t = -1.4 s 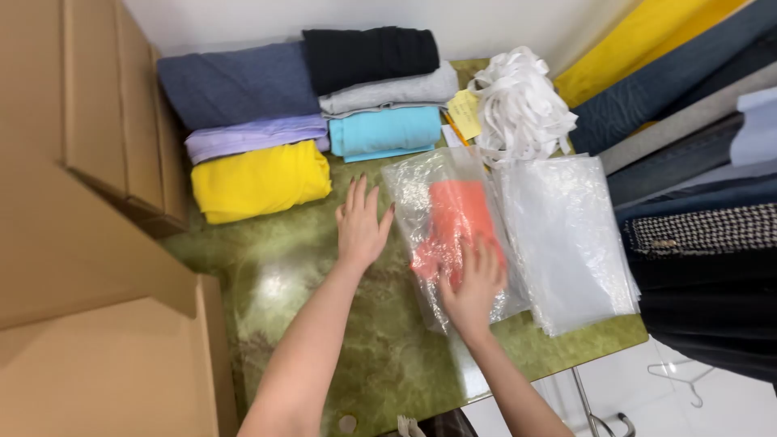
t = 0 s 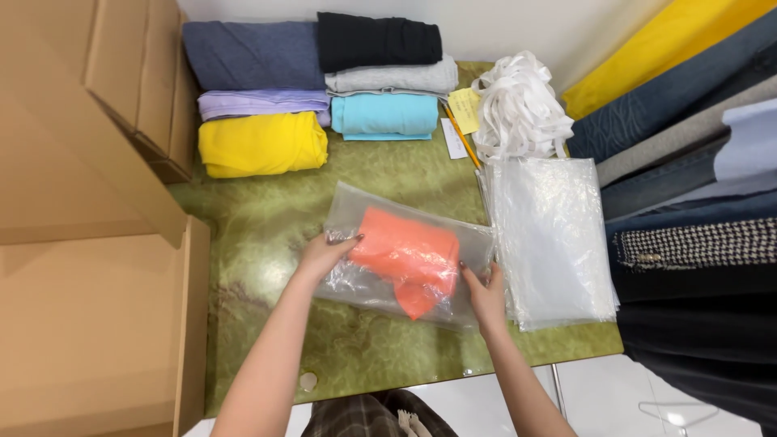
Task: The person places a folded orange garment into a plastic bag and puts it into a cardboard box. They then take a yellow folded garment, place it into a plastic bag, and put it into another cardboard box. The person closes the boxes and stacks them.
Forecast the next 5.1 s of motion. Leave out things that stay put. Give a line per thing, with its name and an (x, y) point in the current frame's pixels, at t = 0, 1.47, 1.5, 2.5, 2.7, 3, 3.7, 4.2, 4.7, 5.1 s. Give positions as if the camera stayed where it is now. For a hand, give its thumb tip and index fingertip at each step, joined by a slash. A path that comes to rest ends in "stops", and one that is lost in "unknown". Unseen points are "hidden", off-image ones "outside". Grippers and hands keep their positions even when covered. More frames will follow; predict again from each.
clear plastic bag with orange garment: (408, 257) outside outside outside outside outside hidden hidden hidden hidden
brown cardboard mailer box: (85, 285) (85, 285) (85, 285) (6, 244) outside outside outside outside (1, 348) outside
left hand: (373, 242)/(345, 241) outside outside outside outside outside outside outside outside outside
right hand: (459, 266)/(490, 261) (108, 313)/(125, 299) (108, 310)/(126, 296) (126, 133)/(142, 166) (119, 131)/(144, 158) (105, 142)/(123, 161) (15, 404)/(7, 333) outside/(112, 414) (90, 378)/(174, 323) outside/(55, 325)

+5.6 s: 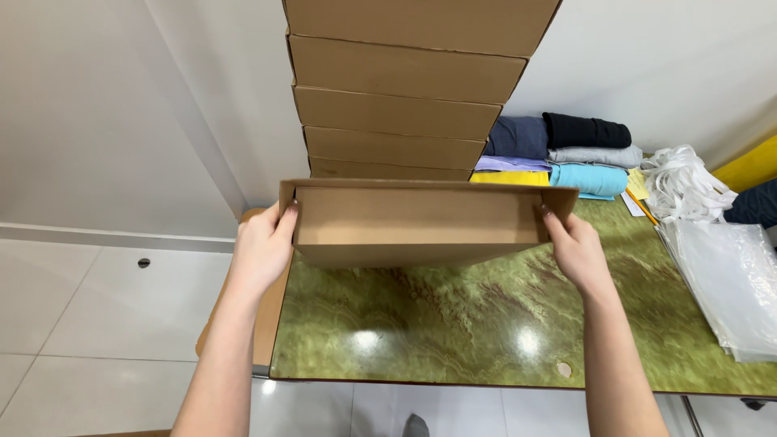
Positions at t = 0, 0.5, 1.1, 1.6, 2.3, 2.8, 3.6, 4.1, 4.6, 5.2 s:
brown cardboard mailer box: (419, 225) (416, 218) (419, 223) (415, 221) (408, 209) (414, 218) (380, 277) (364, 271) (342, 274) (342, 274)
left hand: (297, 205)/(295, 200) (294, 194)/(291, 217) (298, 205)/(295, 199) (289, 191)/(306, 168) (396, 165)/(392, 149) (338, 177)/(328, 156) (312, 313)/(300, 289) (328, 301)/(308, 278) (532, 306)/(515, 279) (614, 314)/(592, 286)
right hand: (545, 218)/(540, 229) (549, 201)/(550, 226) (549, 212)/(550, 232) (584, 185)/(546, 169) (429, 174)/(423, 158) (504, 181)/(531, 154) (447, 352)/(465, 295) (433, 339)/(450, 289) (597, 343)/(600, 326) (710, 326)/(728, 308)

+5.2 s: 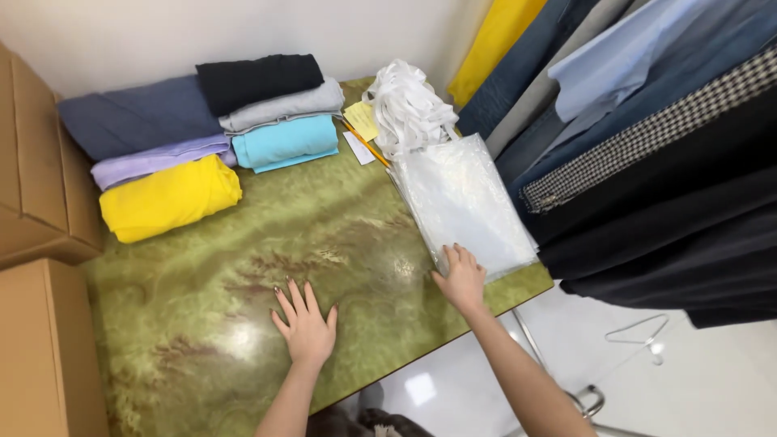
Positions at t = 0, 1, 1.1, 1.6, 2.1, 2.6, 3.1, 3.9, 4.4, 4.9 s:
clear plastic zip bag: (464, 206) (461, 210) (459, 212) (408, 248) (376, 274) (363, 242) (380, 253) stops
spare clear plastic bag: hidden (464, 210) (463, 210) (415, 246) (392, 269) (455, 191) (459, 216) stops
left hand: (335, 307)/(305, 284) (329, 301)/(306, 279) (327, 299)/(306, 278) (385, 257)/(383, 267) (354, 284)/(360, 287) (310, 266)/(320, 277) (327, 277)/(337, 283) (332, 293)/(343, 293) (339, 297)/(343, 298) (347, 306)/(341, 320)
right hand: (433, 274)/(446, 247) (463, 243)/(460, 244) (469, 236)/(465, 237) (408, 266)/(404, 263) (390, 279)/(389, 281) (511, 202)/(521, 193) (343, 297)/(348, 280) (340, 296)/(338, 288) (321, 280)/(339, 286) (329, 269)/(339, 279)

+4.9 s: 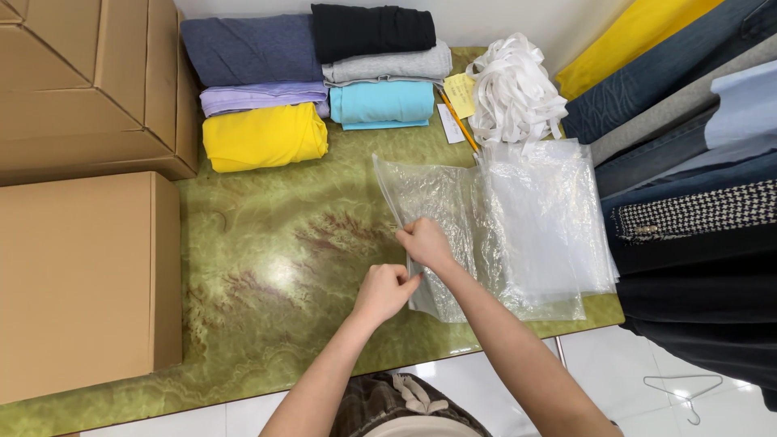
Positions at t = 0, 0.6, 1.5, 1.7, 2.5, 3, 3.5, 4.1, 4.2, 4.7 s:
clear plastic zip bag: (461, 240) (462, 240) (467, 240) (465, 239) (454, 233) (450, 215) (451, 216) stops
folded yellow garment: (265, 136) (265, 136) (265, 136) (265, 136) (265, 136) (266, 136) (279, 156) (290, 186) (304, 204) (317, 228)
left hand: (419, 281)/(408, 293) (407, 289)/(400, 308) (392, 233)/(395, 246) (387, 231)/(389, 242) (384, 251)/(380, 225) (293, 160)/(271, 105) (296, 175)/(267, 146) (309, 185)/(275, 161) (316, 204)/(283, 176) (330, 222)/(295, 195)
right hand: (399, 238)/(406, 250) (402, 234)/(403, 248) (393, 240)/(402, 265) (391, 240)/(398, 268) (418, 209)/(426, 246) (392, 208)/(413, 237) (388, 213)/(409, 237) (386, 218)/(407, 239) stops

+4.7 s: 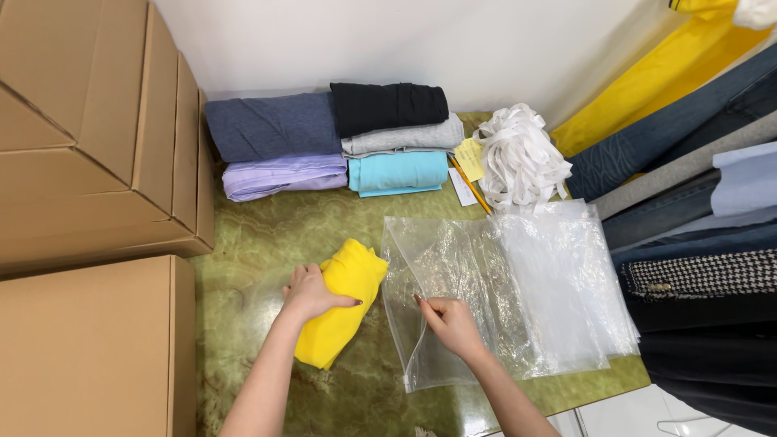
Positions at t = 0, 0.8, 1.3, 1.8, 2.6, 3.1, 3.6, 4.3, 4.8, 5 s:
clear plastic zip bag: (480, 300) (477, 304) (476, 306) (478, 310) (481, 307) (484, 311) (460, 314) (436, 308) (427, 302) (432, 299)
folded yellow garment: (339, 302) (348, 317) (353, 322) (346, 331) (354, 338) (379, 325) (388, 341) (418, 303) (421, 288) (434, 287)
left hand: (359, 302)/(318, 271) (374, 317)/(339, 288) (382, 328)/(351, 294) (373, 336)/(338, 300) (377, 340)/(344, 308) (390, 315)/(385, 288) (408, 335)/(386, 313) (432, 288)/(422, 292) (426, 262)/(421, 269) (437, 259)/(430, 269)
right hand: (419, 301)/(441, 325) (418, 308)/(438, 328) (413, 313)/(434, 332) (418, 319)/(430, 338) (417, 311)/(425, 333) (427, 321)/(435, 337) (418, 342)/(435, 351) (390, 370)/(405, 379) (398, 389)/(409, 399) (383, 397)/(399, 405)

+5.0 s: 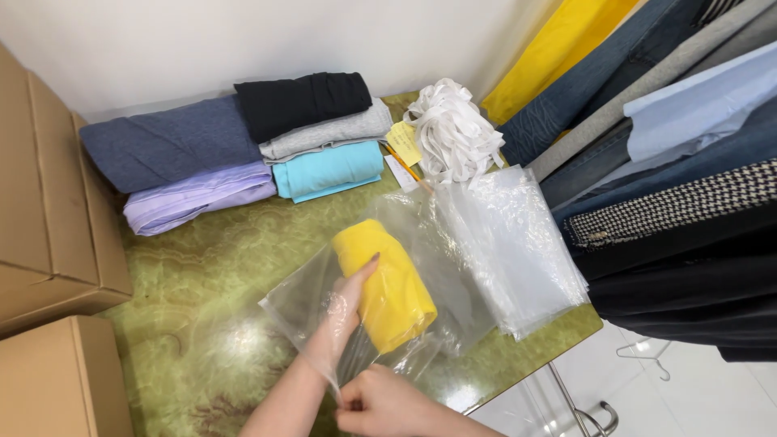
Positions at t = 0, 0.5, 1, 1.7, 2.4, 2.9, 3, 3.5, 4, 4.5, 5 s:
clear plastic zip bag: (382, 297) (384, 295) (375, 307) (381, 324) (422, 319) (428, 332) (429, 333) (429, 319) (416, 304) (421, 317) (421, 321)
folded yellow garment: (384, 284) (410, 280) (412, 282) (406, 288) (414, 301) (422, 312) (422, 312) (410, 286) (380, 241) stops
left hand: (378, 257)/(375, 267) (407, 266)/(399, 262) (278, 291)/(236, 264) (267, 317)/(270, 319) outside outside outside outside outside outside outside
right hand: (342, 418)/(360, 422) (347, 405)/(366, 411) (463, 354)/(452, 395) (470, 334)/(470, 341) (494, 348)/(496, 366) (460, 407)/(462, 361) (448, 402)/(456, 351) (387, 322)/(440, 273) (355, 272)/(412, 229) (403, 296)/(423, 251) (536, 366)/(519, 366)

